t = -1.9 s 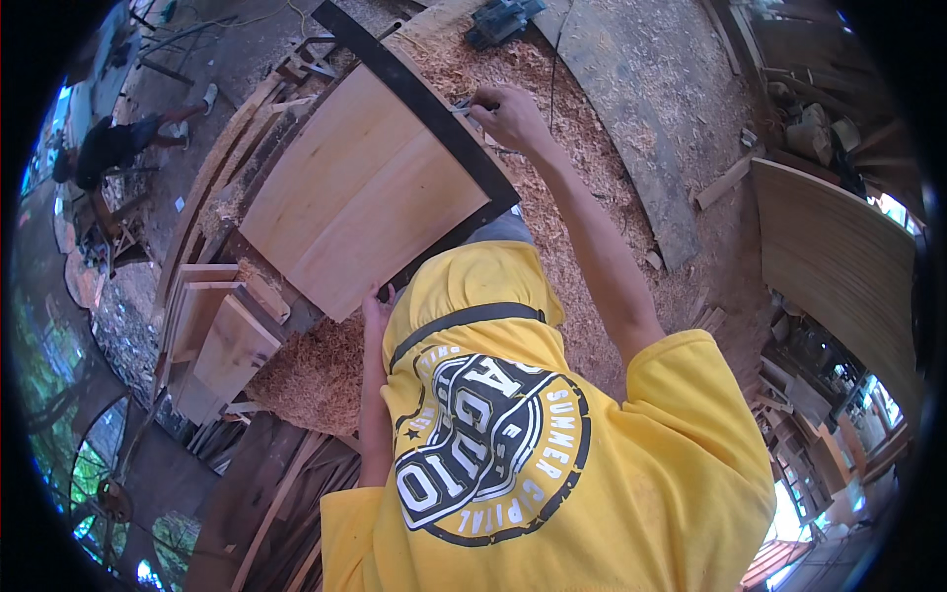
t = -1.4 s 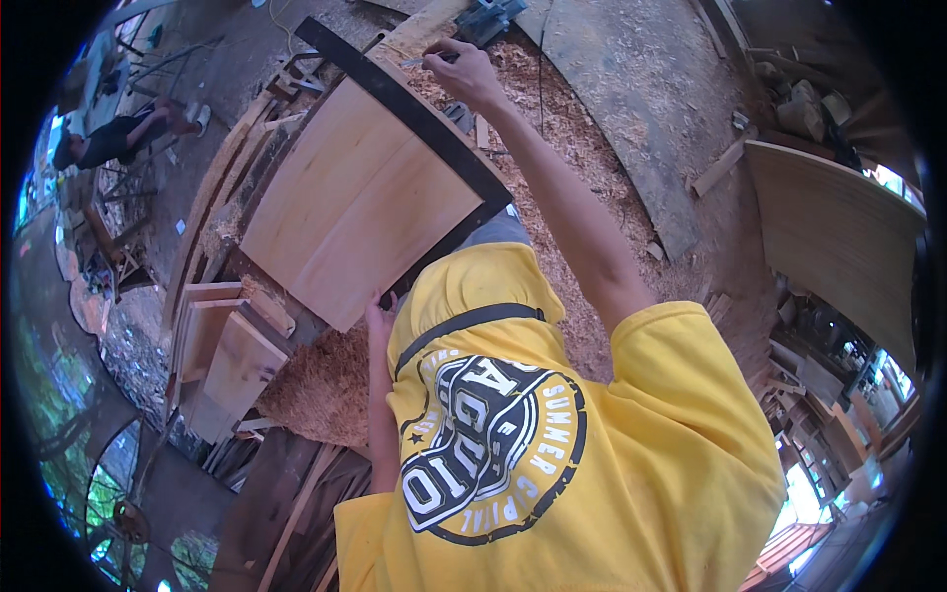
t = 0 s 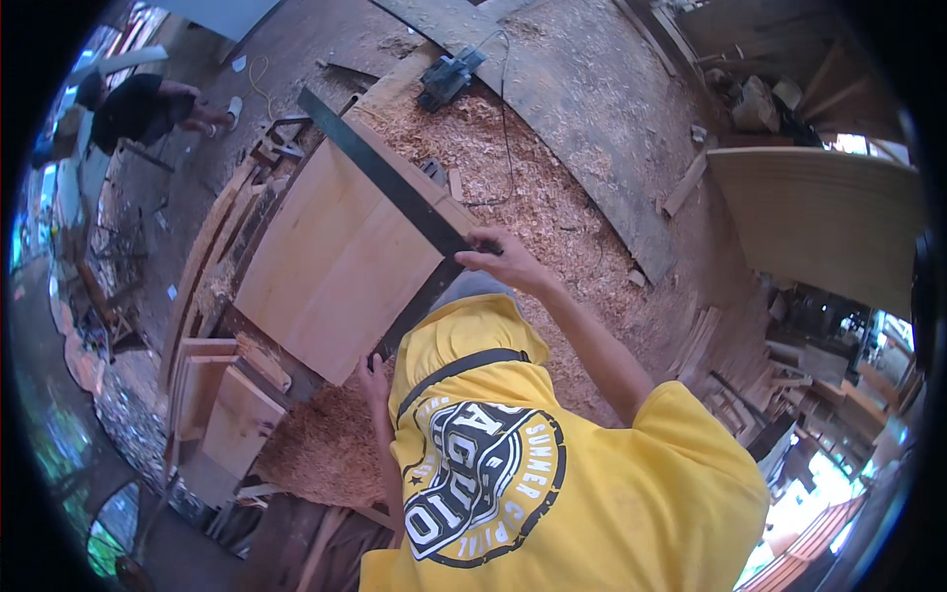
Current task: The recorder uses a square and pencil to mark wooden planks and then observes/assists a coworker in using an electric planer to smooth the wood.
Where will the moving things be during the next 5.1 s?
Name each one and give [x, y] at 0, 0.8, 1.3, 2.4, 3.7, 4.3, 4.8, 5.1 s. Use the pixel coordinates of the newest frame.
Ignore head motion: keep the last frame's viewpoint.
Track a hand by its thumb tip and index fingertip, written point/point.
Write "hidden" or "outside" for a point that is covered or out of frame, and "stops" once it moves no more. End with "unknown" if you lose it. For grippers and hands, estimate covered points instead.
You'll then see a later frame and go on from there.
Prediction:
black carpenter's square: [402, 192] [276, 238] [255, 326] [314, 326] stops
marking pencil: [485, 246] [355, 239] hidden [400, 289] [391, 282] stops
left hand: [377, 352]/[375, 352] [288, 271]/[307, 277] [283, 384]/[301, 367] [372, 366]/[374, 353] [361, 358]/[366, 352] stops
right hand: [461, 259]/[473, 256] [354, 287]/[354, 265] [411, 340]/[415, 327] [442, 315]/[423, 303] [428, 302]/[415, 297] stops

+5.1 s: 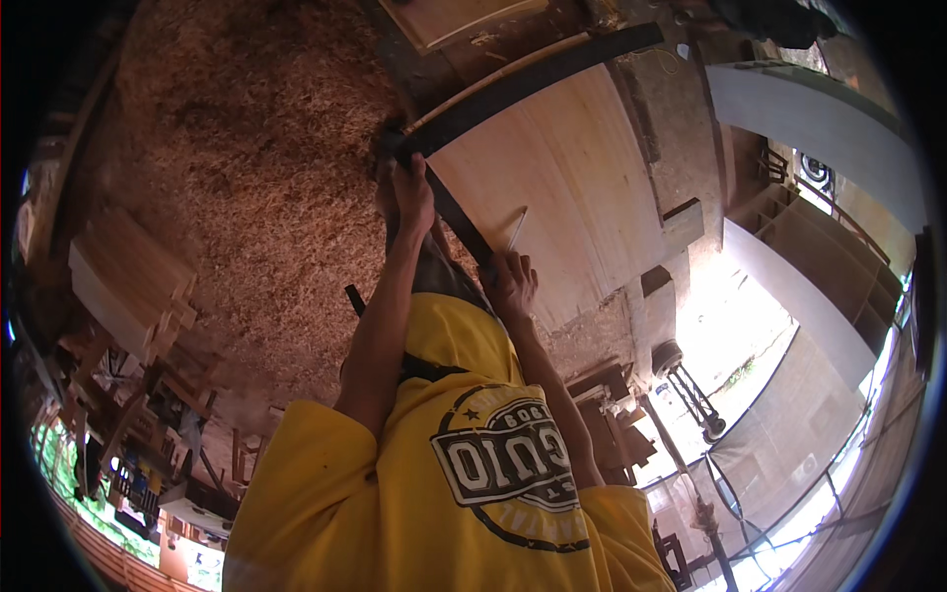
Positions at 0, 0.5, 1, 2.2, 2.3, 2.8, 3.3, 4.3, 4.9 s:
marking pencil: [516, 234] [531, 234] [552, 108] [613, 147] [626, 138] [553, 40] [547, 49] [546, 51] [540, 53]
right hand: [486, 271]/[496, 261] [508, 254]/[516, 241] [560, 105]/[547, 107] [600, 135]/[586, 125] [607, 122]/[593, 114] [551, 34]/[550, 44] [535, 41]/[539, 49] [536, 51]/[541, 49] [530, 49]/[538, 50]

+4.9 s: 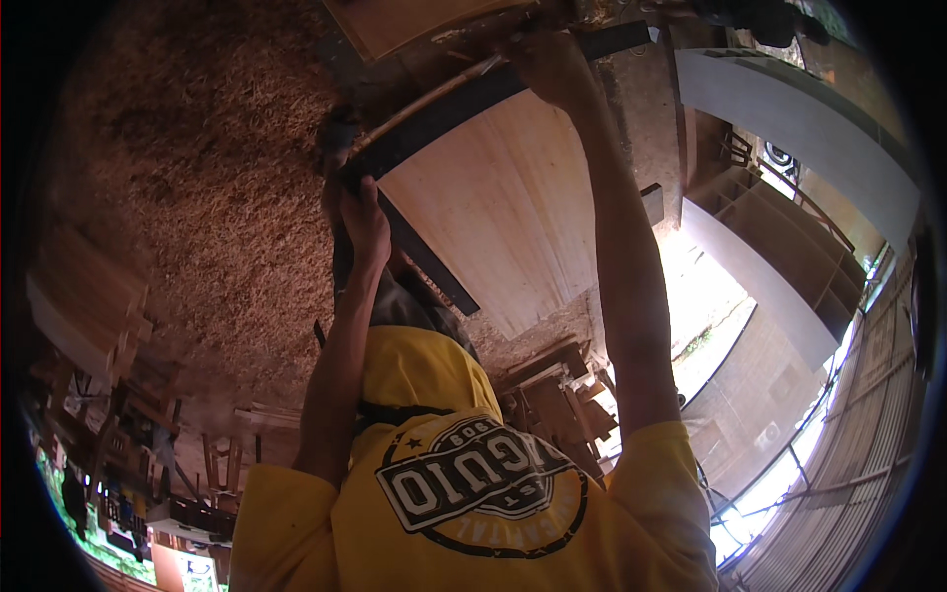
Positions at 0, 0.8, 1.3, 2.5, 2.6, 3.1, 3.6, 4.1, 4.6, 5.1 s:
black carpenter's square: [435, 118] [439, 118] [440, 119] [448, 120] [477, 139] [514, 121] [517, 140] hidden [37, 316] [168, 324]
marking pencil: [511, 52] [617, 21] [539, 55] [609, 157] [614, 165] hidden hidden hidden [749, 356] [888, 420]
plain pale wooden plank: [550, 185] [550, 185] [550, 185] [550, 185] [550, 185] [550, 185] [550, 185] [564, 176] [722, 320] hidden
left hand: [369, 176]/[363, 164] [370, 176]/[361, 164] [370, 176]/[356, 165] [365, 186]/[362, 168] [395, 204]/[392, 180] [465, 168]/[454, 151] [379, 308]/[388, 210] [180, 555]/[102, 459] [97, 370]/[86, 349] [172, 318]/[170, 318]
right hand: [500, 47]/[509, 47] [602, 19]/[597, 15] [530, 47]/[523, 53] [622, 103]/[615, 104] [601, 159]/[591, 158] [587, 270]/[584, 273] [599, 263]/[598, 277] [605, 242]/[588, 240] [738, 339]/[736, 334] [899, 386]/[896, 370]

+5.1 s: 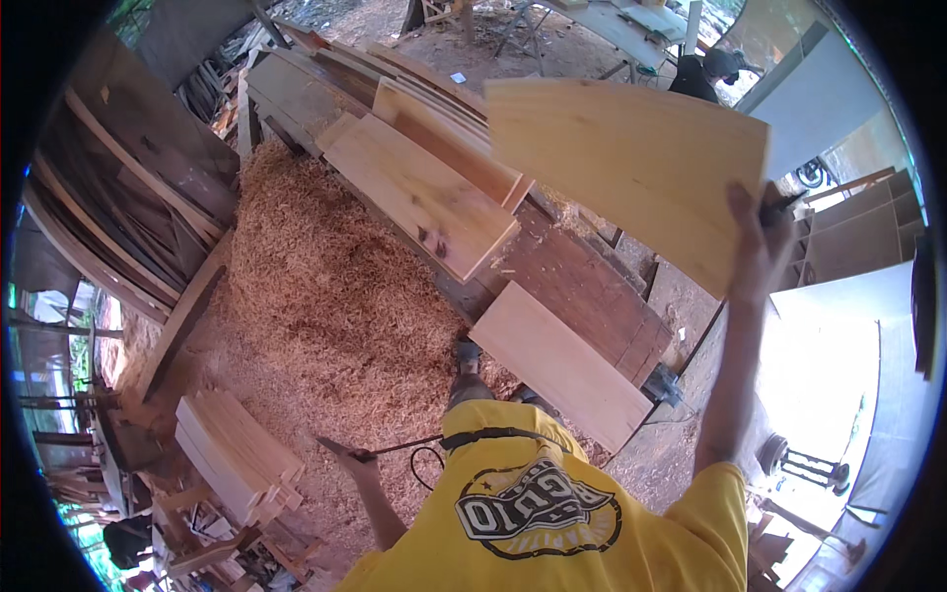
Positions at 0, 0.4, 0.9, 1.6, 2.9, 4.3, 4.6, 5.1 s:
black carpenter's square: [343, 450] [318, 455] [302, 423] [342, 382] [357, 380] [399, 415] [392, 411] [378, 409]
marking pencil: [784, 203] [520, 106] [534, 185] [514, 221] [577, 311] hidden [617, 287] [661, 344]
plain pale wooden plank: [636, 166] [442, 110] [453, 138] stops
wooden plank with dark knots: [419, 192] [419, 192] [419, 192] [419, 192] [481, 246] [505, 197] [483, 200] [518, 261]
left hand: [347, 448]/[345, 446] [337, 464]/[335, 465] [328, 446]/[324, 444] [355, 412]/[353, 408] [367, 409]/[364, 409] [417, 431]/[415, 433] [411, 429]/[408, 432] [386, 432]/[385, 433]
right hand: [735, 187]/[737, 188] [494, 105]/[503, 115] [526, 190]/[539, 192] [495, 239]/[519, 214] [554, 309]/[555, 324] [610, 262]/[596, 290] [599, 278]/[586, 290] [624, 311]/[621, 309]

